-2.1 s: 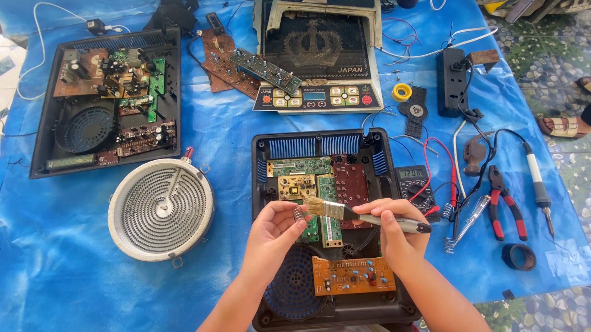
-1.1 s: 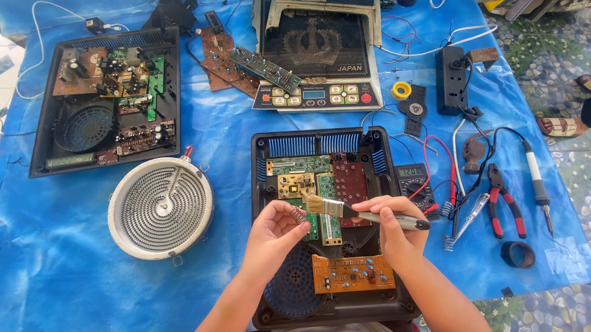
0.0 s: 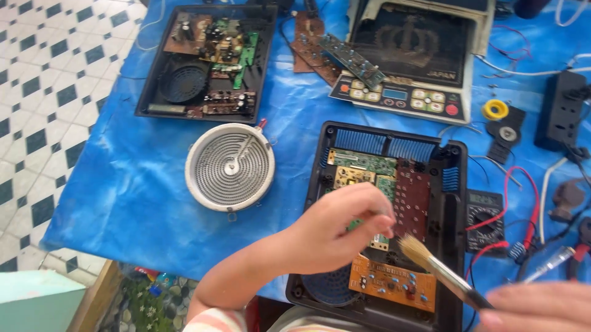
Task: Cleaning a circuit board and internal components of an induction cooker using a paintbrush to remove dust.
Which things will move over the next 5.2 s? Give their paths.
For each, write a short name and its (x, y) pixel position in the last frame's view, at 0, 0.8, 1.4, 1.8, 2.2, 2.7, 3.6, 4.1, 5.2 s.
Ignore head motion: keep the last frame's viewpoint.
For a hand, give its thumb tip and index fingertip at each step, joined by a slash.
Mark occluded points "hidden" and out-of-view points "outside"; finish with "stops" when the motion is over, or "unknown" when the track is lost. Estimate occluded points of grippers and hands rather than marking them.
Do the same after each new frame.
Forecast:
paintbrush: (476, 299) (503, 301) (512, 241) (513, 233) (516, 232) (516, 234) (512, 244) (515, 246) (477, 246)
small metal coil spring: (386, 224) (421, 200) (420, 179) (417, 178) (417, 173) (420, 178) (414, 175) (411, 171) (383, 150)
left hand: (386, 223)/(387, 226) (410, 216)/(434, 190) (410, 198)/(434, 167) (413, 192)/(440, 158) (410, 186)/(440, 150) (410, 187)/(443, 155) (415, 189)/(443, 154) (413, 186)/(436, 149) (379, 154)/(388, 142)
right hand: outside/(486, 323) outside/(516, 314) (590, 275)/(574, 260) (587, 248)/(569, 238) (590, 256)/(574, 246) outside/(587, 249) outside/(581, 273) outside/(584, 277) (510, 287)/(514, 275)

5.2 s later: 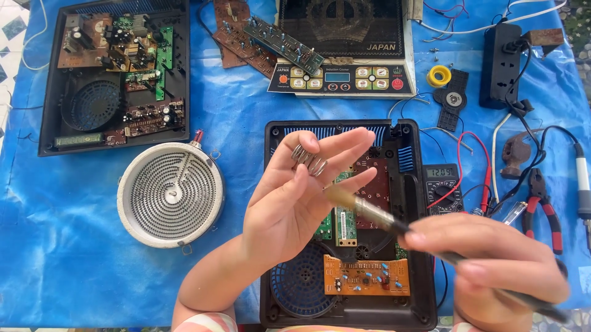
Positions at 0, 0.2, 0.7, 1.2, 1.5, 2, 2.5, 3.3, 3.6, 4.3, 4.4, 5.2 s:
paintbrush: (427, 243) (454, 229) (463, 213) (476, 257) (466, 244) (452, 247) (451, 244) (422, 258) (429, 241) (439, 247) (442, 251) (480, 237)
small metal coil spring: (308, 160) (298, 160) (309, 162) (341, 172) (349, 186) (337, 191) (334, 192) (330, 189) (341, 188) (328, 184) (324, 185) (335, 172)
left hand: (306, 166)/(311, 152) (295, 166)/(300, 154) (304, 169)/(313, 159) (343, 188)/(362, 140) (340, 202)/(382, 162) (352, 203)/(370, 169) (352, 203)/(369, 167) (325, 179)/(368, 152) (320, 188)/(366, 151) (321, 155)/(367, 171) (315, 153)/(358, 176) (341, 191)/(348, 163)
right hand: (463, 284)/(465, 272) (518, 286)/(513, 269) (482, 256)/(507, 257) (585, 300)/(544, 278) (537, 258)/(512, 252) (483, 263)/(477, 254) (481, 264)/(473, 260) (435, 287)/(433, 287) (440, 272)/(437, 274) (474, 270)/(463, 268) (488, 277)/(475, 272) (525, 292)/(508, 276)

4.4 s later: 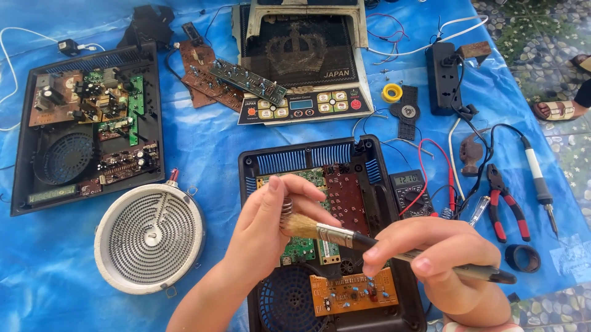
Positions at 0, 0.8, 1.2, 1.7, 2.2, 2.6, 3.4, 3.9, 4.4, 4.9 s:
paintbrush: (388, 249) (421, 232) (423, 247) (425, 266) (428, 260) (448, 267) (435, 249) (426, 243) (426, 228) (414, 224)
small metal coil spring: (285, 207) (293, 193) (302, 219) (309, 221) (313, 222) (329, 218) (321, 216) (326, 203) (319, 199) (310, 196)
left hand: (272, 178)/(315, 194) (302, 209)/(304, 183) (313, 240)/(314, 201) (317, 233)/(324, 197) (323, 236)/(312, 206) (321, 238)/(326, 225) (326, 243)/(326, 196) (322, 236)/(331, 181) (318, 229)/(328, 174) (313, 216)/(320, 172)
right hand: (427, 266)/(415, 263) (462, 274)/(449, 263) (471, 286)/(456, 273) (484, 300)/(466, 291) (492, 287)/(476, 279) (482, 309)/(507, 288) (521, 273)/(495, 268) (515, 263)/(481, 245) (527, 253)/(487, 237) (489, 239)/(464, 222)

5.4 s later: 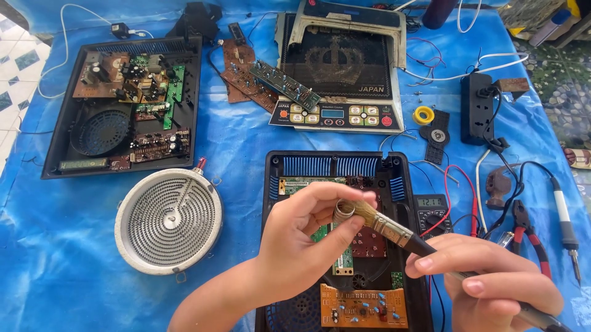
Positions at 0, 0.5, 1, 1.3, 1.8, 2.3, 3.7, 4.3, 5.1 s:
paintbrush: (438, 259) (460, 256) (458, 259) (463, 269) (447, 243) (409, 242) (382, 279) (457, 267) (463, 265)
small metal coil spring: (344, 211) (347, 209) (348, 213) (339, 205) (324, 189) (314, 184) (286, 177) (348, 192) (354, 196)
left hand: (356, 227)/(358, 200) (350, 222)/(376, 180) (345, 216)/(384, 187) (330, 198)/(368, 189) (313, 186)/(336, 189) (303, 176)/(322, 180) (275, 175)/(295, 166) (349, 204)/(368, 167) (353, 213)/(357, 187)
right hand: (516, 307)/(485, 280) (569, 275)/(528, 272) (559, 294)/(517, 278) (584, 305)/(537, 293) (513, 293)/(498, 261) (421, 286)/(421, 267) (451, 303)/(417, 291) (542, 314)/(521, 299) (558, 317)/(533, 296)

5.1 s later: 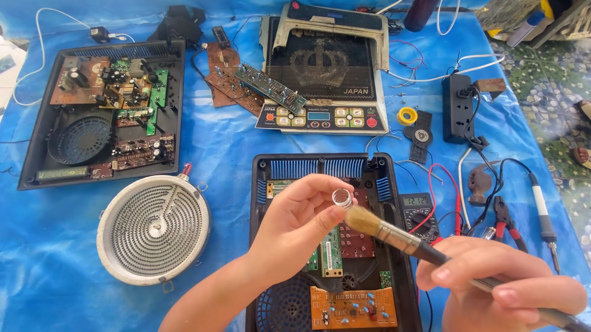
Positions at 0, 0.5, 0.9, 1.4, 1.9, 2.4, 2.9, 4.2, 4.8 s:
paintbrush: (447, 264) (459, 260) (459, 258) (459, 256) (462, 247) (467, 246) (462, 250) (463, 245) (456, 246)
small metal coil spring: (342, 199) (343, 211) (344, 210) (345, 199) (350, 202) (345, 203) (345, 202) (315, 192) hidden
left hand: (341, 216)/(345, 190) (350, 223)/(350, 202) (352, 225)/(350, 201) (349, 217)/(363, 195) (343, 215)/(352, 185) (343, 218)/(349, 191) (341, 210)/(349, 172) (356, 211)/(322, 170) (360, 214)/(331, 223)
right hand: (535, 310)/(511, 290) (551, 306)/(526, 289) (553, 308)/(524, 287) (542, 293)/(519, 272) (557, 272)/(529, 262) (568, 286)/(538, 273) (562, 289)/(531, 273) (544, 296)/(522, 273) (522, 280)/(497, 259)

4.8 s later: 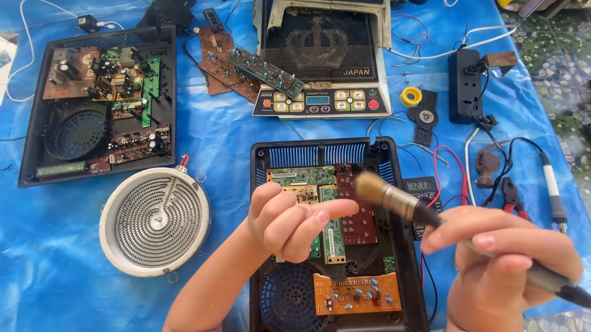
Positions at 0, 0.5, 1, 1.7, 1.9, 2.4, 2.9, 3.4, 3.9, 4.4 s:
paintbrush: (452, 231) (420, 239) (464, 263) (376, 299) (377, 282) (395, 276) (396, 283) (501, 288) (507, 308) outside
small metal coil spring: hidden hidden (318, 188) (341, 243) (345, 254) (355, 277) (355, 280) stops
small metal coil spring: (461, 274) (461, 274) (461, 274) (461, 274) (461, 274) (461, 274) (461, 274) (461, 274) (458, 271) (436, 304)
left hand: (354, 198)/(322, 210) (348, 187)/(335, 211) (324, 198)/(338, 164) (319, 294)/(322, 251) (290, 270)/(291, 236) (234, 278)/(239, 269) (232, 284)/(237, 276) (230, 287)/(229, 275) (227, 291)/(230, 280) (261, 312)/(258, 300)
right hand: (521, 267)/(496, 243) (472, 274)/(448, 245) (447, 290)/(436, 262) (348, 306)/(314, 268) (338, 282)/(321, 262) (350, 287)/(358, 268) (375, 300)/(352, 274) (460, 271)/(461, 251) (459, 281)/(469, 269) (440, 316)/(445, 297)

